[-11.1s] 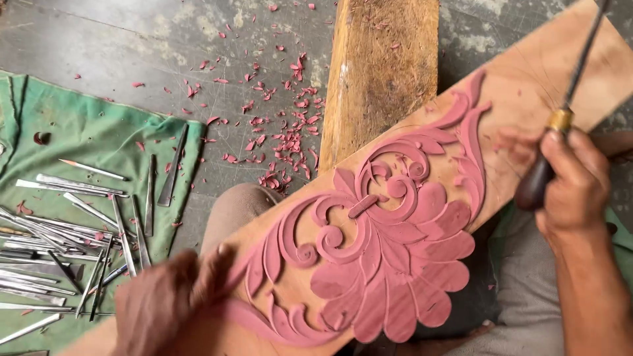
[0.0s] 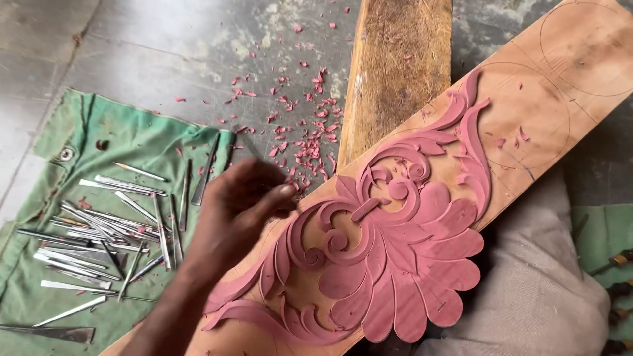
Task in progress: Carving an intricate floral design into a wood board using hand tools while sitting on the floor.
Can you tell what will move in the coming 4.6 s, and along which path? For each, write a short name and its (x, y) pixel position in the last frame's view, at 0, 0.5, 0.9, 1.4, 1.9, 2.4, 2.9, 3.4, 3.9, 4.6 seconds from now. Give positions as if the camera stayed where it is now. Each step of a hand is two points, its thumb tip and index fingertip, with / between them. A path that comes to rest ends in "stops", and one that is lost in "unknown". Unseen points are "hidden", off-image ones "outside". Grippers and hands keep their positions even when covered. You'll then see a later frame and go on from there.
thin dark metal chisel: (265, 168) (349, 203) (351, 209) (356, 212) (352, 216) (352, 218) (355, 218) (359, 220) (361, 223) (366, 227)
two-tone wooden block mallet: hidden hidden hidden (477, 136) (421, 153) (433, 160) (425, 127) (430, 122) (436, 146) (450, 158)
left hand: (287, 190)/(284, 186) (362, 221)/(353, 218) (365, 227)/(354, 224) (365, 229)/(354, 231) (363, 233)/(352, 234) (361, 235)/(351, 236) (364, 241)/(351, 241) (365, 243)/(351, 244) (364, 244)/(352, 244) (365, 251)/(353, 249)

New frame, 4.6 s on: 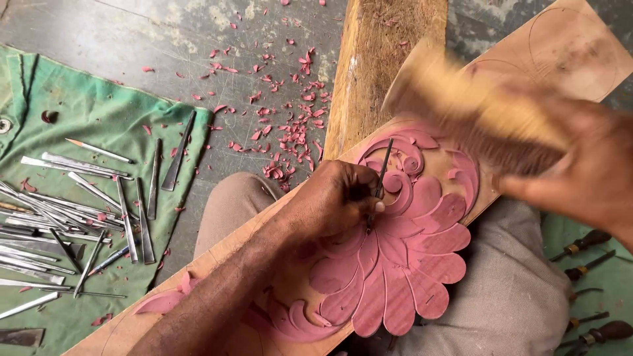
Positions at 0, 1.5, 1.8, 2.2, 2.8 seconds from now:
thin dark metal chisel: (380, 185) (386, 198) stops
two-tone wooden block mallet: (475, 114) (497, 146) (500, 140) (508, 132) (492, 155)
left hand: (379, 208)/(366, 207) (376, 220)/(371, 213) (377, 223)/(368, 215) stops
right hand: (499, 176)/(496, 89) (502, 198)/(522, 117) (502, 198)/(530, 120) (495, 206)/(522, 127) (488, 221)/(512, 140)

